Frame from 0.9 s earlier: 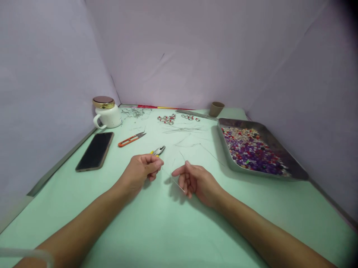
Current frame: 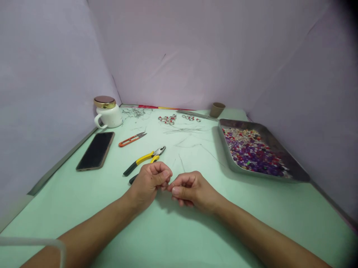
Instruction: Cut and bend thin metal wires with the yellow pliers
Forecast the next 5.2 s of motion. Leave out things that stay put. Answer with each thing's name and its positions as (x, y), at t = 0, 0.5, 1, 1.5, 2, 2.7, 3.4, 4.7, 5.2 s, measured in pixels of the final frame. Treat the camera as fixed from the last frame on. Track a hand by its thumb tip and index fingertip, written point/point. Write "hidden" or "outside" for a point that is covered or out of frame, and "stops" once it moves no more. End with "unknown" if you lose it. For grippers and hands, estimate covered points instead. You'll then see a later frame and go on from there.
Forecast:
yellow and black pliers: (145, 162) (145, 162) (145, 162) (153, 157) (155, 159) (165, 170) (164, 172) (164, 172) (155, 159)
twisted thin wire bunch: (171, 185) (176, 179) (175, 180) (182, 168) (185, 166) stops
left hand: (173, 172)/(169, 178) (168, 162)/(169, 157) (179, 178)/(176, 184) (156, 165)/(153, 159) (148, 172)/(150, 170) (156, 187)/(170, 176) (153, 190)/(165, 183) (153, 189)/(165, 185) (151, 170)/(152, 169)
right hand: (171, 191)/(169, 193) (176, 185)/(176, 186) (172, 189)/(174, 191) (183, 166)/(181, 169) (189, 162)/(187, 166) (192, 164)/(188, 163) (192, 163)/(187, 164) (192, 166)/(185, 165) (193, 156)/(190, 157)

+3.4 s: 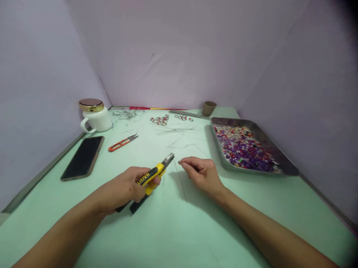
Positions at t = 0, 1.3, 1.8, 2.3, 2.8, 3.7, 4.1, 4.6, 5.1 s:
yellow and black pliers: (152, 177) (153, 177) (146, 163) (141, 164) stops
twisted thin wire bunch: (176, 165) (177, 165) (178, 166) (173, 176) (172, 158) (177, 168) (180, 169) stops
bent thin wire strand: (194, 144) (194, 144) (194, 144) (194, 144) (187, 148) (184, 151) (179, 161) (178, 160) hidden
left hand: (141, 197)/(155, 188) (142, 196)/(155, 190) (142, 174)/(143, 174) (175, 171)/(176, 178) (159, 132)/(161, 132) (180, 161)/(183, 160) (181, 164)/(183, 169) (184, 166)/(184, 174) (181, 163)/(181, 168)
right hand: (183, 165)/(178, 166) (183, 167)/(176, 167) (184, 157)/(182, 158) (170, 181)/(169, 184) (193, 147)/(190, 149) (185, 149)/(184, 149) (182, 157)/(177, 154) stops

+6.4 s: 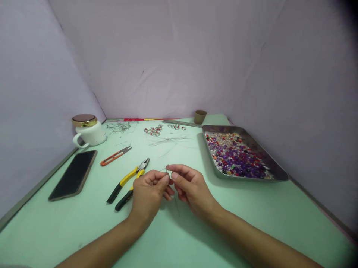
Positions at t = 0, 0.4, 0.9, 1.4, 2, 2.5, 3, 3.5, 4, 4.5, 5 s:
yellow and black pliers: (130, 180) (130, 180) (130, 180) (130, 180) (130, 180) (130, 180) (130, 180) (130, 180) (132, 177) (145, 190) (151, 188)
twisted thin wire bunch: (169, 178) (169, 178) (170, 178) (169, 177) (171, 180) (169, 179) (167, 179) (169, 178) (170, 175) (175, 173) (175, 173)
left hand: (171, 176)/(170, 180) (173, 177)/(171, 182) (172, 178)/(171, 184) (172, 178)/(171, 185) (174, 185)/(174, 192) (165, 172)/(163, 175) (160, 181)/(163, 186) (151, 175)/(151, 171) (121, 196)/(127, 190) (132, 217)/(162, 196) (136, 217)/(169, 189)
right hand: (171, 173)/(166, 169) (171, 173)/(167, 170) (173, 173)/(169, 165) (174, 171)/(170, 164) (173, 169)/(174, 173) (175, 166)/(177, 171) (170, 173)/(170, 178) (173, 172)/(172, 169) (178, 166)/(177, 164) (183, 159)/(182, 156) (179, 165)/(177, 161)

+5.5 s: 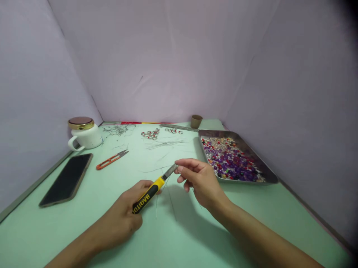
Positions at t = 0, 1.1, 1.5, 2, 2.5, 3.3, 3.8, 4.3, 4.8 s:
left hand: (134, 220)/(165, 194) (136, 222)/(160, 202) (138, 220)/(159, 201) (139, 218)/(165, 194) (138, 217)/(165, 192) (137, 217)/(163, 195) (138, 215)/(162, 198) (140, 219)/(160, 202) (141, 219)/(163, 200)
right hand: (177, 168)/(176, 163) (179, 166)/(178, 162) (180, 164)/(179, 163) (179, 165)/(178, 162) (177, 167)/(176, 163) (176, 167)/(175, 163) (176, 167)/(177, 165) (176, 166)/(177, 164) (172, 170)/(174, 174)

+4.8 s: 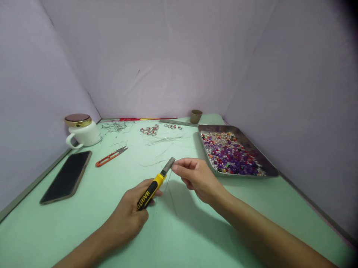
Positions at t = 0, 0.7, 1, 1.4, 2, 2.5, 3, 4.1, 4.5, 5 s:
yellow and black pliers: (154, 185) (156, 185) (156, 186) (155, 187) (156, 187) (156, 187) (155, 187) (155, 188) (153, 184) (133, 170)
left hand: (141, 214)/(163, 195) (142, 213)/(166, 190) (143, 214)/(167, 188) (141, 218)/(166, 186) (139, 216)/(164, 191) (138, 216)/(160, 198) (136, 212)/(156, 202) (142, 206)/(154, 203) (138, 207)/(157, 196) (123, 186)/(130, 183)
right hand: (171, 166)/(173, 169) (171, 168)/(175, 171) (172, 166)/(177, 171) (175, 167)/(179, 172) (175, 169)/(179, 173) (176, 169)/(181, 174) (178, 171)/(182, 175) (176, 173)/(181, 175) (176, 165)/(178, 169) (177, 167)/(176, 174)

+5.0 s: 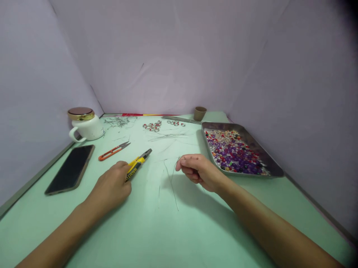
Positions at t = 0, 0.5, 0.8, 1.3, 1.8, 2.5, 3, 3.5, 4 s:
yellow and black pliers: (136, 165) (137, 165) (127, 172) stops
twisted thin wire bunch: (172, 169) (168, 180) (163, 189) (164, 184) (164, 184) (158, 199) (157, 185) (157, 190) (159, 194)
left hand: (125, 180)/(132, 177) (140, 175)/(142, 168) (162, 196)/(165, 197) (164, 195)/(161, 203) (164, 199)/(163, 206) (160, 202)/(158, 219) (143, 193)/(151, 193) (148, 196)/(151, 198) (147, 192)/(154, 193)
right hand: (180, 164)/(180, 170) (173, 182)/(179, 192) (167, 182)/(167, 192) (165, 173)/(162, 178) (166, 173)/(165, 180) (162, 194)/(158, 201) (160, 182)/(162, 187) (154, 195)/(158, 189) (156, 192)/(156, 191)

